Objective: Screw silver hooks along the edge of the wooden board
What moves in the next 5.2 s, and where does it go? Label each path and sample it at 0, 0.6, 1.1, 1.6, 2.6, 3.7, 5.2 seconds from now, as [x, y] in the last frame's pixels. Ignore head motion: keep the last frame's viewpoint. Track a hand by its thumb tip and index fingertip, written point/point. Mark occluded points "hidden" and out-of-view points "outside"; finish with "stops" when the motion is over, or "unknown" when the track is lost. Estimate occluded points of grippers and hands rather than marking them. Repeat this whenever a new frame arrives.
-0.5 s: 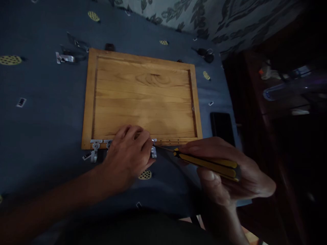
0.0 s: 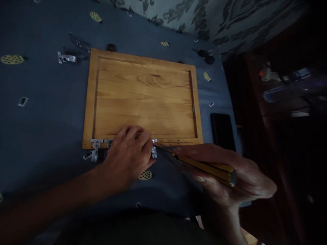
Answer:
yellow and black screwdriver: [194, 163] [192, 164] [200, 163] [208, 162] [193, 161] [193, 165] [201, 163]
right hand: [186, 172]/[185, 152] [177, 168]/[179, 155] unknown

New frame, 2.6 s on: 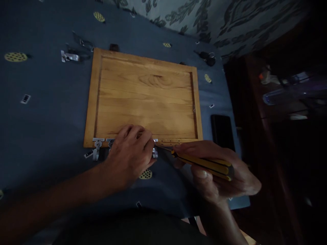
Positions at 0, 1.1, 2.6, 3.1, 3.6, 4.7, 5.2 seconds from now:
yellow and black screwdriver: [194, 160] [194, 164] [202, 162] [202, 163] [198, 166] [199, 161] [214, 166]
right hand: [189, 169]/[180, 153] [185, 172]/[175, 156] [191, 165]/[190, 153] [189, 168]/[185, 155] [187, 178]/[182, 153] [186, 170]/[181, 150] [197, 168]/[199, 156]

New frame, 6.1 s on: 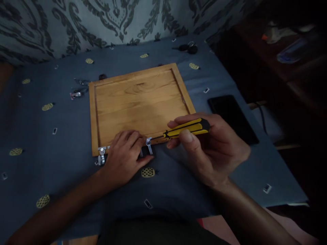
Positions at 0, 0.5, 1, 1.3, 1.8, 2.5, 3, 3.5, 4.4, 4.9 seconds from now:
yellow and black screwdriver: [180, 131] [178, 135] [174, 140] [169, 140] [168, 141] [158, 141] [149, 143] [144, 145] [140, 142] [141, 143]
right hand: [176, 131]/[174, 123] [174, 133]/[171, 131] [168, 138]/[167, 137] [166, 139]/[163, 136] [163, 138]/[162, 136] [144, 144]/[158, 135] [139, 146]/[156, 136] [142, 139]/[134, 127] [132, 137]/[137, 125] [128, 141]/[146, 130]

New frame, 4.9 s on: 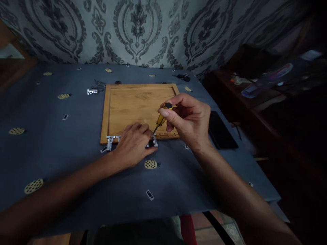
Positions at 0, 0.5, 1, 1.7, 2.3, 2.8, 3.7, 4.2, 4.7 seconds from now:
yellow and black screwdriver: [162, 118] [162, 118] [163, 117] [170, 118] [167, 119] [168, 119] [170, 119] [170, 119] [174, 118]
right hand: [156, 111]/[165, 111] [155, 111]/[168, 111] [154, 112]/[169, 112] [169, 108]/[176, 110] [161, 113]/[173, 113] [160, 114]/[176, 114] [162, 113]/[178, 113] [162, 113]/[179, 113] [176, 108]/[181, 112]

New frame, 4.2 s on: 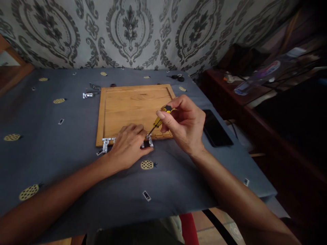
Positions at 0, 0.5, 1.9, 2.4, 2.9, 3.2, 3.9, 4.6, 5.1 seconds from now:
right hand: [152, 113]/[169, 113] [165, 108]/[171, 111] [155, 113]/[161, 114] [155, 113]/[161, 114] [156, 114]/[159, 115] [154, 115]/[158, 116] [160, 113]/[162, 114] [152, 116]/[166, 118] [167, 110]/[173, 114]

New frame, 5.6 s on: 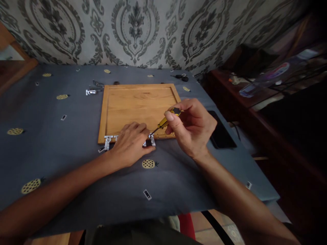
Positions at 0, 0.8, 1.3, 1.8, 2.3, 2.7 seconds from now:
yellow and black screwdriver: [165, 121] [164, 121] [172, 117] [166, 120] [166, 120] [173, 117]
left hand: [153, 146]/[147, 139] [153, 146]/[147, 138] [153, 146]/[147, 138] [153, 146]/[147, 138] [152, 148]/[147, 138] [173, 172]/[172, 163]
right hand: [162, 113]/[170, 116] [160, 114]/[165, 114] [174, 107]/[176, 111] [162, 112]/[169, 115] [162, 112]/[168, 115] [174, 107]/[177, 110]

